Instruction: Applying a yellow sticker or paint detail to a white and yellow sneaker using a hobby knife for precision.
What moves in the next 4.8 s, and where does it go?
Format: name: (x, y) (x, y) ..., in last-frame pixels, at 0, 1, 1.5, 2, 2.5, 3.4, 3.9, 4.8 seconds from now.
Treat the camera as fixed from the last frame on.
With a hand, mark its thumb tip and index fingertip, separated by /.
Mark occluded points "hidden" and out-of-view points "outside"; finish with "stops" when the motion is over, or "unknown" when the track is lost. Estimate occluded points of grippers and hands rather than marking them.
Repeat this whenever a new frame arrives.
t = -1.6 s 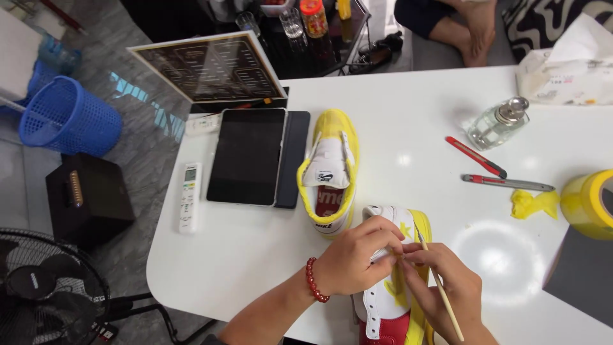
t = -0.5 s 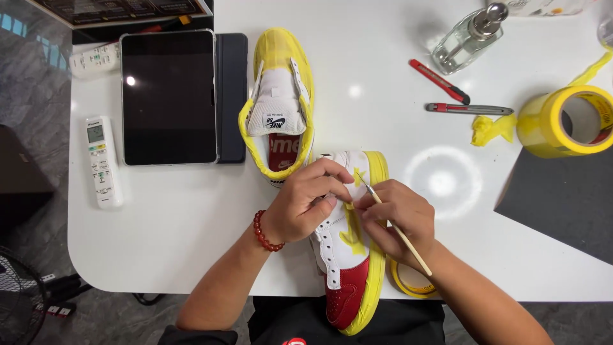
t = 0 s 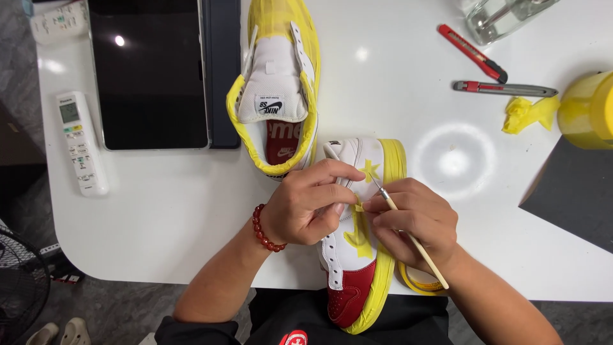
wooden-handled hobby knife: (411, 237) (412, 257) (410, 261) (411, 246) (409, 238) (455, 256) (426, 252) (414, 255)
white sneaker with red toe and yellow-taped sole: (360, 234) (357, 234) (357, 232) (361, 228) (363, 227) (373, 213) stops
left hand: (336, 201)/(349, 200) (328, 216)/(348, 207) (329, 215)/(347, 207) (343, 226)/(348, 218) (344, 222)/(349, 212) (360, 205)/(357, 201) stops
right hand: (371, 218)/(381, 216) (364, 239)/(381, 238) (364, 245)/(377, 245) (364, 230)/(379, 223) (369, 221)/(379, 215) (419, 238)/(414, 233) (392, 237)/(407, 230) (381, 233)/(398, 228)

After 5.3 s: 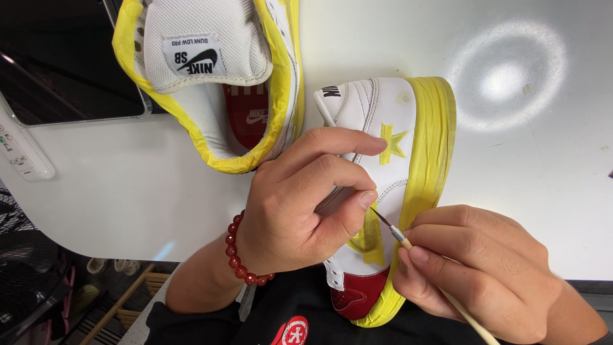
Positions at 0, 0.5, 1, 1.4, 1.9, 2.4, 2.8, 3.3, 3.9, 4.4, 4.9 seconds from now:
wooden-handled hobby knife: (440, 287) (435, 285) (435, 288) (434, 287) (426, 286) (421, 286) (420, 285) (423, 286) (427, 286) (438, 285) (437, 284)
left hand: (369, 189)/(356, 189) (369, 189)/(360, 187) (369, 192)/(360, 188) (368, 193)/(355, 193) (369, 191)/(361, 189) (366, 190)/(355, 192) (372, 185)/(361, 182) (369, 189)/(356, 188) (361, 201)/(364, 187) (369, 207)/(360, 173) (365, 206)/(353, 164)
right hand: (386, 240)/(416, 243) (383, 247)/(417, 247) (383, 248)/(420, 252) (382, 246)/(418, 251) (382, 245)/(411, 250) (378, 246)/(405, 252) (378, 244)/(406, 250) (378, 247)/(409, 251) (378, 247)/(413, 253) (390, 251)/(428, 259) (385, 247)/(422, 250)

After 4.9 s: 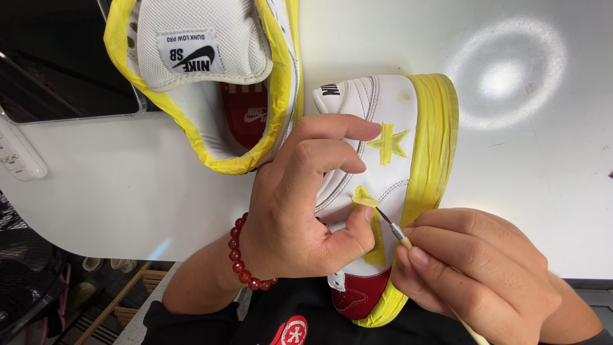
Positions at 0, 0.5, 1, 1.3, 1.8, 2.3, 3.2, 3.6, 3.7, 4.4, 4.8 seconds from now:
wooden-handled hobby knife: (436, 284) (433, 283) (453, 287) (460, 278) (449, 282) (441, 283) (433, 281) stops
left hand: (364, 204)/(350, 162) (361, 204)/(352, 162) (368, 200)/(363, 179) (373, 184)/(363, 180) (374, 188)/(362, 183) (375, 183)/(363, 180) (373, 184)/(363, 180) (375, 182)/(362, 177) (374, 181)/(363, 178) (379, 193)/(370, 173) (380, 190)/(368, 188)
right hand: (384, 246)/(421, 249) (379, 240)/(415, 246) (400, 265)/(433, 248) (411, 244)/(434, 235) (403, 239)/(422, 235) (390, 245)/(419, 235) (384, 246)/(413, 237) (383, 244)/(413, 239) (384, 247)/(413, 242) stops

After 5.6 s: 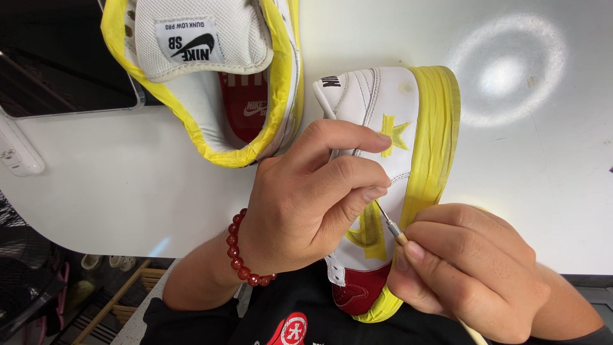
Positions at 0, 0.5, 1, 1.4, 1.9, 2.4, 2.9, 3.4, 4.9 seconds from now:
wooden-handled hobby knife: (431, 280) (433, 278) (432, 277) (431, 277) (433, 279) (430, 278) (438, 276) (457, 296) (474, 264)
thin strip of yellow masking tape: (375, 213) (376, 213) (376, 212) (376, 213) (374, 214) (373, 215) (374, 214) (378, 215) (385, 225)
left hand: (384, 185)/(375, 180) (384, 181)/(374, 179) (383, 186)/(377, 177) (385, 188)/(383, 181) (386, 191)/(385, 176) (386, 188)/(384, 177) (363, 183)/(387, 178) (370, 200)/(384, 182) (336, 211)/(373, 207)
right hand: (381, 251)/(417, 243) (382, 243)/(417, 241) (381, 246)/(417, 235) (379, 253)/(415, 238) (382, 246)/(415, 239) (379, 240)/(408, 235) (392, 236)/(419, 232) (414, 252)/(444, 258) (400, 226)/(437, 228)

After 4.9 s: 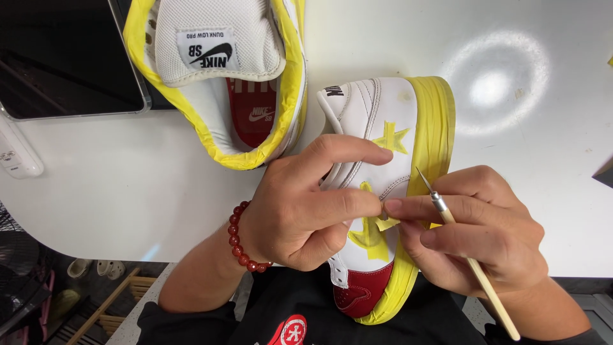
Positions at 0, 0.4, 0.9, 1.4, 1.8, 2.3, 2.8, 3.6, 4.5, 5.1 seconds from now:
wooden-handled hobby knife: (469, 257) (467, 274) (461, 279) (442, 296) (440, 304) (443, 311) (441, 326) (460, 322) (463, 231) (538, 265)
thin strip of yellow masking tape: (385, 222) (380, 226) (382, 232) (374, 233) (368, 240) (369, 252) (370, 258) (391, 256) (375, 188) (391, 183)
left hand: (338, 208)/(374, 204) (351, 218)/(362, 203) (346, 217)/(361, 207) (332, 212)/(361, 206) (339, 211)/(363, 209) (341, 207)/(364, 206) (342, 209)/(361, 207) (340, 205)/(360, 204) (383, 235)/(362, 187) (377, 228)/(363, 178)
right hand: (399, 223)/(435, 222) (399, 226)/(429, 239) (388, 241)/(426, 246) (374, 246)/(399, 247) (373, 270)/(394, 272) (385, 290)/(401, 285) (380, 285)/(397, 290) (404, 289)/(419, 288) (391, 196)/(419, 188) (611, 322)/(491, 246)

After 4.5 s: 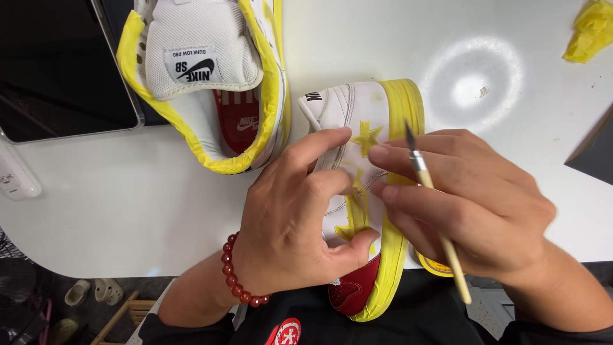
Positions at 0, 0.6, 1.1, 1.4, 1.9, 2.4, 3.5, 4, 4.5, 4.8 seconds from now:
wooden-handled hobby knife: (440, 218) (511, 248) (483, 279) (462, 276) (448, 277) (450, 277) (441, 282) (437, 285) stops
thin strip of yellow masking tape: (360, 184) (375, 179) (375, 179) (375, 179) (375, 179) (375, 179) (375, 179) (375, 179) (375, 179) (381, 185)
left hand: (371, 230)/(346, 183) (365, 223)/(347, 174) (352, 219)/(334, 160) (355, 226)/(336, 160) (361, 230)/(346, 160) (361, 230)/(345, 160) (357, 224)/(342, 160) (357, 224)/(341, 163) (358, 223)/(342, 168) (360, 217)/(380, 158)
right hand: (374, 190)/(397, 180) (576, 296)/(469, 233) (426, 268)/(443, 255) (420, 254)/(436, 249) (401, 260)/(427, 252) (406, 255)/(433, 248) (399, 260)/(422, 250) (396, 265)/(418, 253) (396, 269)/(414, 253) (395, 261)/(420, 255)

